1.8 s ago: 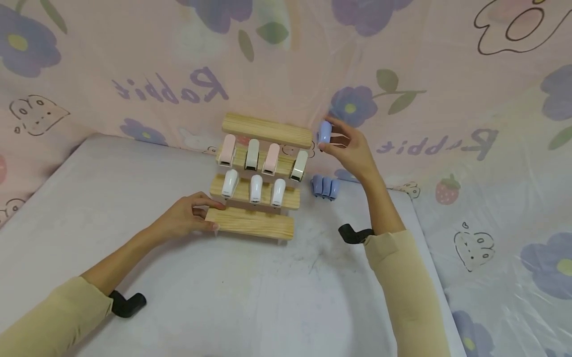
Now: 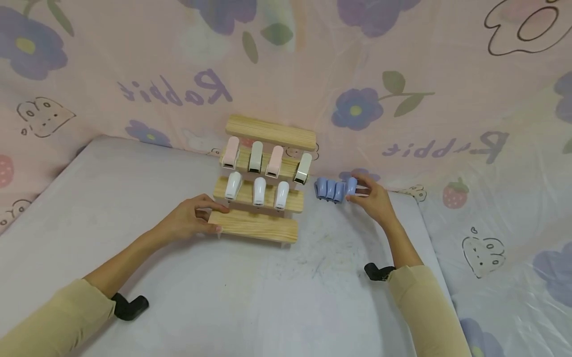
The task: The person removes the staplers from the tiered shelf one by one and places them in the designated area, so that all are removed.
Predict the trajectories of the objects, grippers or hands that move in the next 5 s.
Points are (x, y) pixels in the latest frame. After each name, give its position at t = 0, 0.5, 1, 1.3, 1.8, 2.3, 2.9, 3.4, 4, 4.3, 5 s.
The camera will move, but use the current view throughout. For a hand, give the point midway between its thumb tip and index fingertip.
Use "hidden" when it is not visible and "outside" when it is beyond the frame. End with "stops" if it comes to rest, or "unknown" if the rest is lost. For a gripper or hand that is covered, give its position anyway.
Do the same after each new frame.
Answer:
pale green mini stapler: (303, 169) (303, 169) (303, 169) (303, 169) (303, 169) (303, 169) (303, 169) (303, 169) (304, 168) (309, 171) (325, 182)
right hand: (353, 186) (352, 192) (350, 193) (350, 192) (354, 185) (346, 177) (330, 173) (312, 170) (306, 167) (311, 170) (329, 181)

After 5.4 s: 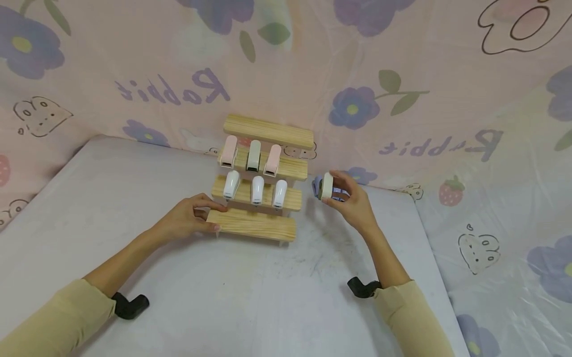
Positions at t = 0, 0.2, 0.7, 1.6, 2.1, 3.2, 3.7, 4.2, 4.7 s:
pale green mini stapler: (326, 186) (326, 189) (323, 199) (319, 204) stops
right hand: (330, 186) (331, 189) (327, 197) (322, 204) (324, 204) (324, 177) (311, 166) (298, 161) (281, 158)

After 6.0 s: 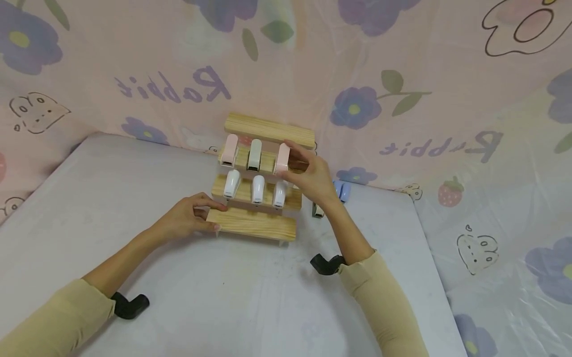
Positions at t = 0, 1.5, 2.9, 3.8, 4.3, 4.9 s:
pink mini stapler: (282, 159) (323, 174) (336, 200) (331, 207) stops
right hand: (282, 156) (325, 172) (338, 200) (332, 207) (335, 204) (337, 187)

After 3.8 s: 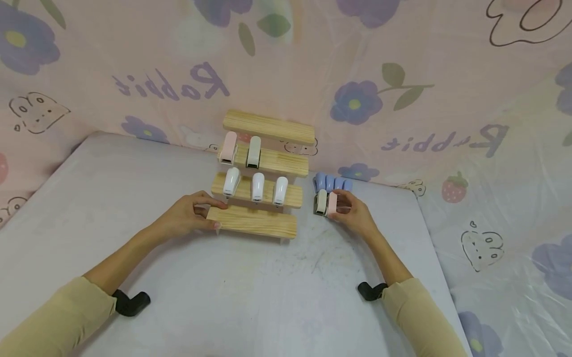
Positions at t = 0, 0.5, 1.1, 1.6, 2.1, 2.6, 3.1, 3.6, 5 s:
pale green mini stapler: (254, 152) (254, 152) (254, 152) (254, 152) (254, 152) (254, 152) (254, 152) (254, 151) (284, 157)
right hand: (334, 204) (336, 201) (338, 184) (326, 176) (307, 165) (287, 157) (265, 150) (255, 150) (288, 156)

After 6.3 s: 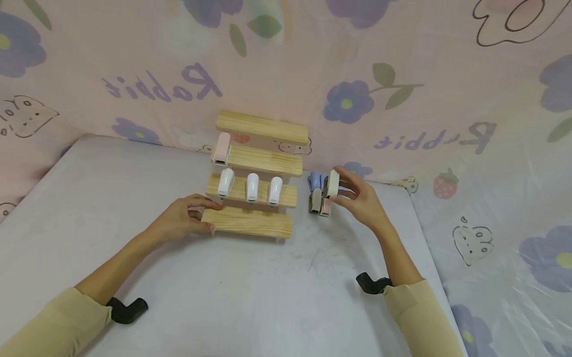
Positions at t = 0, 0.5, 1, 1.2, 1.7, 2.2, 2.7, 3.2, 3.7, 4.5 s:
pale green mini stapler: (332, 184) (340, 196) (339, 202) stops
right hand: (336, 183) (345, 194) (343, 201) (342, 203) (340, 205) (342, 203) (346, 191) (337, 179) (316, 169) (272, 157)

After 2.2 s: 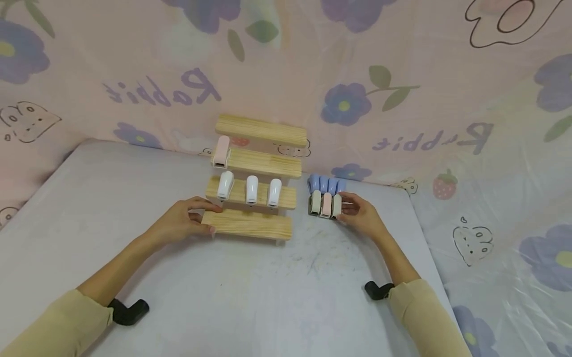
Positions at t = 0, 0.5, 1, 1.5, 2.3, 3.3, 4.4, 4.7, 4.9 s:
pink mini stapler: (221, 152) (221, 152) (221, 152) (221, 152) (221, 152) (221, 152) (225, 152) (227, 151) (233, 151)
right hand: (342, 205) (345, 193) (335, 181) (315, 171) (270, 159) (233, 152) (222, 148) (226, 149) (231, 147)

